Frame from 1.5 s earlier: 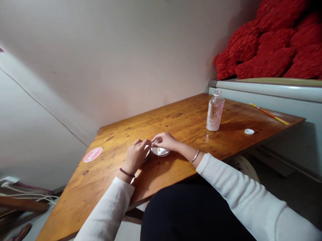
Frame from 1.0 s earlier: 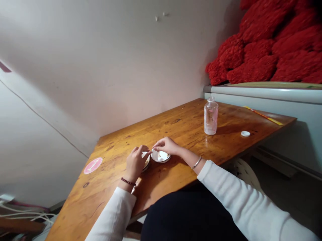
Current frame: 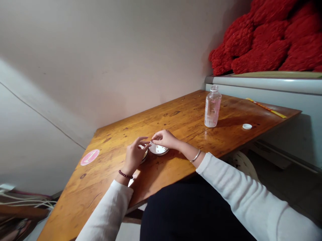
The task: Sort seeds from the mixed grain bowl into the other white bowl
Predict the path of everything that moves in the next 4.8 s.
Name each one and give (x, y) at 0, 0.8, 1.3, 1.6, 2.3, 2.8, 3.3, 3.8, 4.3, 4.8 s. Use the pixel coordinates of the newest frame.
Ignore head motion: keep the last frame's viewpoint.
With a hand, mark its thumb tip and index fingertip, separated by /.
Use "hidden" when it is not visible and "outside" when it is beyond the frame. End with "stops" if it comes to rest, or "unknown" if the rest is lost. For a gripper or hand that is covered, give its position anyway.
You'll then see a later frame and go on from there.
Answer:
left hand: (150, 144)/(148, 139) (151, 144)/(147, 138) (151, 144)/(147, 138) (151, 144)/(147, 138) (150, 143)/(149, 143) (148, 142)/(150, 143) (142, 144)/(140, 145) (144, 150)/(143, 150) stops

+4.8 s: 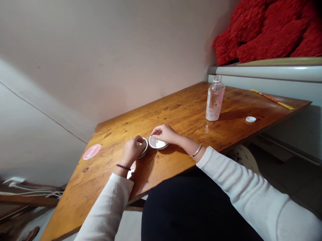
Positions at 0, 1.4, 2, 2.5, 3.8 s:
left hand: (144, 142)/(144, 142) (149, 138)/(149, 138) stops

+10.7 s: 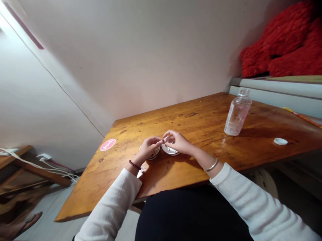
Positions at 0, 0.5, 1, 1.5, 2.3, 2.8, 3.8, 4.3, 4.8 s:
left hand: (164, 142)/(164, 141) (164, 142)/(165, 142) (163, 142)/(163, 141) (163, 141)/(163, 141) (157, 147)/(155, 149) (156, 145)/(154, 146) (162, 142)/(163, 141) stops
right hand: (165, 144)/(164, 138) (165, 145)/(163, 139) (165, 144)/(163, 143) (165, 144)/(164, 144) (170, 138)/(170, 138) (172, 138)/(171, 139) (166, 139)/(165, 139) (166, 142)/(166, 143) (166, 142)/(166, 144)

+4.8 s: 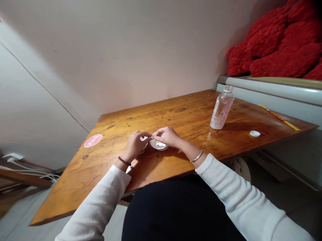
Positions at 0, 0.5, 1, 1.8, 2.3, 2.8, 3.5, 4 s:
left hand: (152, 137)/(151, 137) (150, 135)/(150, 132) (143, 139)/(141, 141) (138, 139)/(136, 138) (137, 154)/(139, 133) (138, 145)/(137, 135) (143, 138)/(144, 138) (153, 133)/(152, 129)
right hand: (155, 137)/(155, 139) (153, 137)/(152, 135) (155, 135)/(154, 133) (157, 136)/(155, 135) (157, 135)/(157, 134) (157, 135)/(156, 135) (156, 132)/(155, 132) (155, 132)/(155, 132)

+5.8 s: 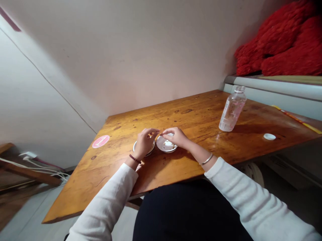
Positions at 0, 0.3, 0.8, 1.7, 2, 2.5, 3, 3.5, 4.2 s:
left hand: (158, 133)/(159, 132) (159, 134)/(159, 129) (160, 134)/(160, 129) (160, 135)/(162, 127) (158, 133)/(160, 126) (150, 140)/(148, 139) (154, 137)/(152, 137) (162, 135)/(158, 131) (162, 135)/(158, 131)

